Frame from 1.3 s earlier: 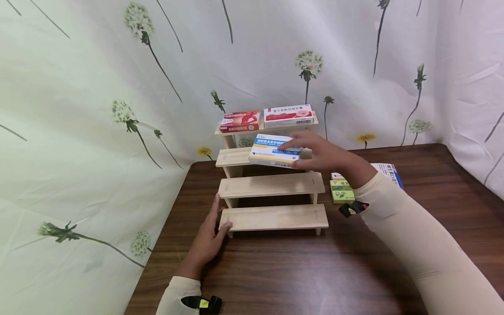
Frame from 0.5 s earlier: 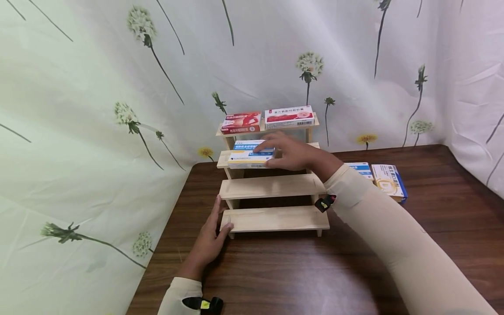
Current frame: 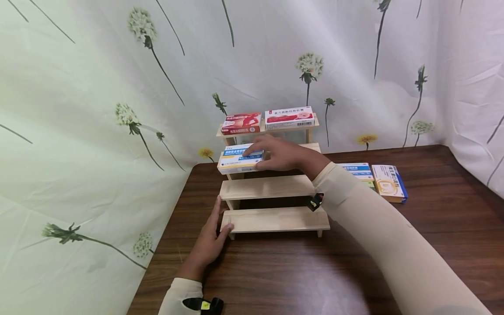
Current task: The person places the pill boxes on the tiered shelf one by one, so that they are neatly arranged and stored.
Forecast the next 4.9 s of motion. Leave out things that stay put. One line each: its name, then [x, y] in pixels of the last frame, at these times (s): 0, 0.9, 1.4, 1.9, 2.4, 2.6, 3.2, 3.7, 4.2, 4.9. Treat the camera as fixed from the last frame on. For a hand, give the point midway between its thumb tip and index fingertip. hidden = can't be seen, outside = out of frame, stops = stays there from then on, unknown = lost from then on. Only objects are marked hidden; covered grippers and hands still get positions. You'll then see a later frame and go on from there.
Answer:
right hand: [240, 163] [240, 159] [240, 158] [239, 157] [254, 161] [262, 164] [290, 172] [328, 164] [340, 171] [359, 177]

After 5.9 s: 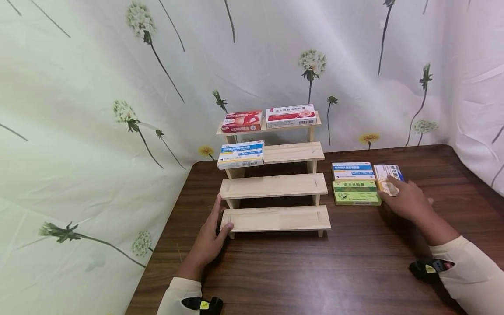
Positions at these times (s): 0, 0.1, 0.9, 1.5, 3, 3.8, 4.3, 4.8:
white and orange vitamin D box: [389, 179] [389, 179] [390, 178] [390, 177] [390, 149] [368, 145] [348, 148] [331, 149]
right hand: [375, 183] [374, 184] [375, 184] [379, 183] [380, 155] [366, 152] [349, 154] [333, 154]

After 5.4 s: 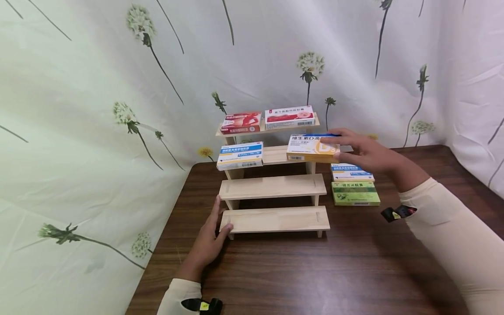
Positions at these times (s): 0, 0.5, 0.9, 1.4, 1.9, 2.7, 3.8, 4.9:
white and orange vitamin D box: [313, 148] [303, 149] [296, 149] [292, 150] stops
right hand: [317, 150] [305, 150] [298, 148] [294, 149] [294, 151] [296, 149] [321, 157] [342, 167]

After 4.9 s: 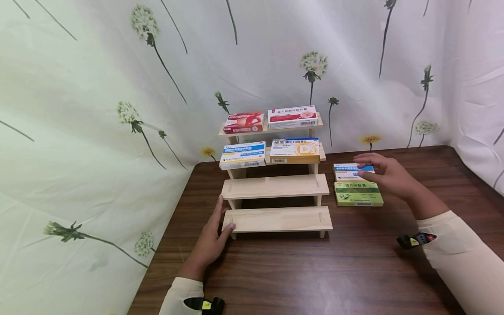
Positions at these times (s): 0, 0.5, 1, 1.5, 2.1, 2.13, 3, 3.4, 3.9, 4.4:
right hand: [345, 167] [352, 163] [353, 164] [354, 169] [353, 172] [353, 173] [357, 171] stops

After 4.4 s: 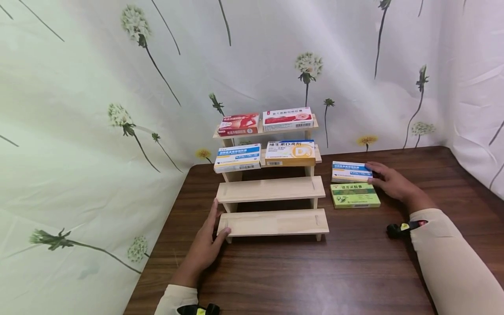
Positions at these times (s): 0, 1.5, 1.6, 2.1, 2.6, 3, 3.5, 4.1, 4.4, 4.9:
blue and white pill box: [352, 171] [355, 170] [355, 170] [354, 169] [353, 166] [356, 168] [355, 171] [357, 174] [355, 178] [341, 185]
right hand: [355, 171] [358, 169] [358, 169] [356, 170] [356, 168] [358, 169] [359, 173] [364, 179] [362, 182] [348, 189]

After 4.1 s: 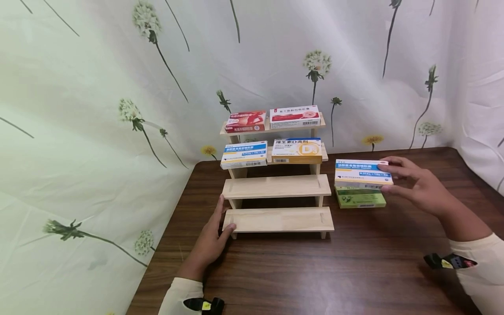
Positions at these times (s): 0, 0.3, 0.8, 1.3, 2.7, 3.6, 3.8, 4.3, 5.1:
blue and white pill box: [363, 173] [362, 177] [348, 183] [327, 185] [269, 188] [249, 187] stops
right hand: [370, 178] [368, 181] [354, 188] [334, 188] [274, 192] [253, 190] [249, 188] stops

